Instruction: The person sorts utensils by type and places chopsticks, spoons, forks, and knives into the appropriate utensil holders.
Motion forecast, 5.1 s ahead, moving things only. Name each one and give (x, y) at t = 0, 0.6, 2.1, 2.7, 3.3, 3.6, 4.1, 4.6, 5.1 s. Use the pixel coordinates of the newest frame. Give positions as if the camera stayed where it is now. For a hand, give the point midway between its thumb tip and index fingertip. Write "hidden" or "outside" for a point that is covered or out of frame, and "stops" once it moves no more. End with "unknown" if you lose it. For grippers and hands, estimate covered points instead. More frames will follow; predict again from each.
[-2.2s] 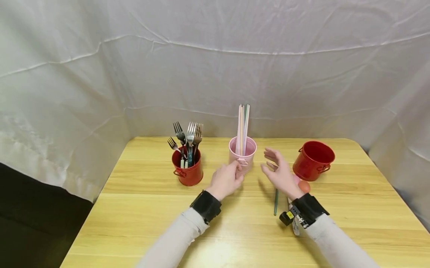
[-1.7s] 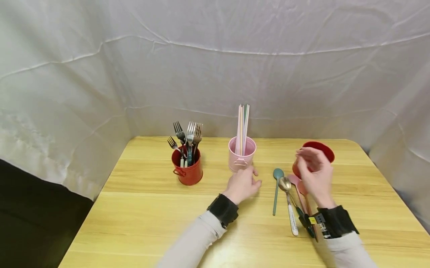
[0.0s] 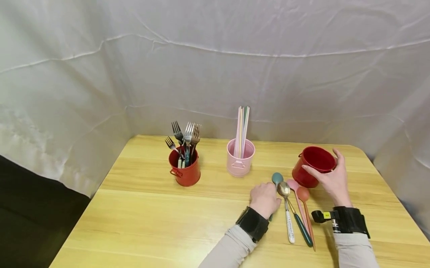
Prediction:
teal plastic spoon: (277, 182) (276, 183) (293, 145) (307, 148) (300, 159) stops
gold spoon with dark green handle: (294, 212) (294, 212) (294, 212) (294, 212) (294, 212) (294, 212) (294, 212) (293, 214) (270, 218)
silver spoon with white handle: (288, 213) (288, 213) (288, 213) (288, 213) (288, 213) (288, 213) (288, 213) (287, 216) (266, 215)
pink plastic spoon: (299, 203) (299, 203) (299, 203) (299, 203) (299, 203) (299, 203) (299, 203) (294, 203) (275, 202)
orange plastic spoon: (307, 213) (307, 213) (307, 213) (307, 213) (307, 213) (307, 213) (307, 213) (308, 218) (279, 206)
left hand: (278, 197) (276, 202) (294, 151) (308, 151) (295, 163) (289, 173) (302, 211) (312, 236) (279, 221)
right hand: (321, 157) (318, 159) (312, 162) (312, 162) (312, 162) (312, 162) (314, 162) stops

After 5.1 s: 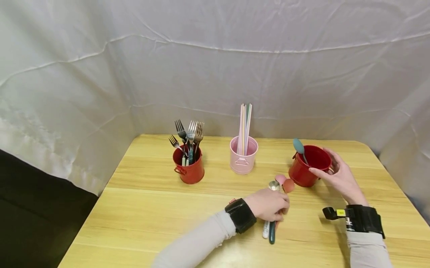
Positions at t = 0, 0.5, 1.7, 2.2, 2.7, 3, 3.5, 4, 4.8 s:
gold spoon with dark green handle: (273, 213) (264, 210) (261, 210) (260, 206) (262, 193) (270, 180) (281, 150) (291, 141) (295, 151)
silver spoon with white handle: (269, 211) (260, 211) (259, 206) stops
left hand: (283, 217) (267, 200) (263, 202) (262, 199) (263, 185) (271, 174) (281, 147) (291, 138) (293, 158)

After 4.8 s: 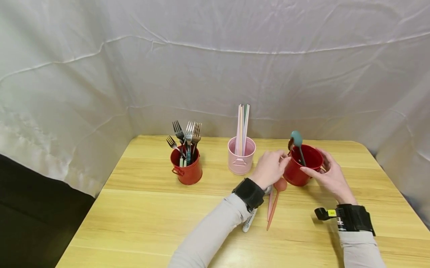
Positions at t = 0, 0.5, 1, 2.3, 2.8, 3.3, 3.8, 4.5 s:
silver spoon with white handle: (256, 209) (256, 209) (256, 209) (256, 207) (255, 207) (255, 203) (262, 194) (281, 162)
left hand: (290, 158) (276, 170) (264, 180) (261, 202) (258, 202) (257, 197) (262, 185) (284, 156)

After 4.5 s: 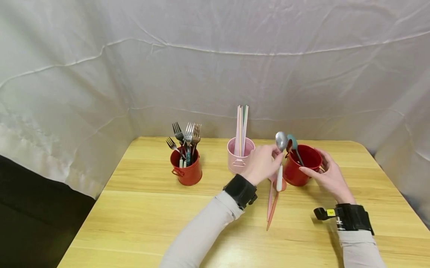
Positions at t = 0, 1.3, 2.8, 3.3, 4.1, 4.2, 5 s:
silver spoon with white handle: (280, 162) (292, 152) stops
pink plastic spoon: (271, 195) (271, 195) (271, 195) (270, 200) (265, 195) (265, 192) (267, 173)
left hand: (283, 155) (291, 152) (275, 189) (277, 188) (274, 180) (272, 178) (270, 172)

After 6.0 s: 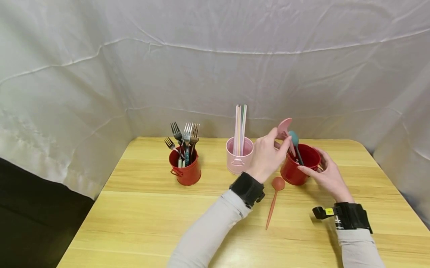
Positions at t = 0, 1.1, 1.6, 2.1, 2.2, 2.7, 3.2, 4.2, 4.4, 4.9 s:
pink plastic spoon: (289, 139) (296, 156) stops
orange plastic spoon: (273, 200) (273, 200) (273, 200) (273, 200) (273, 200) (273, 201) (273, 201) (271, 200) (269, 198) (266, 191)
left hand: (290, 138) (291, 159) (279, 169) (276, 183) (277, 185) (280, 194) (279, 196) (274, 194) (272, 193) (269, 185)

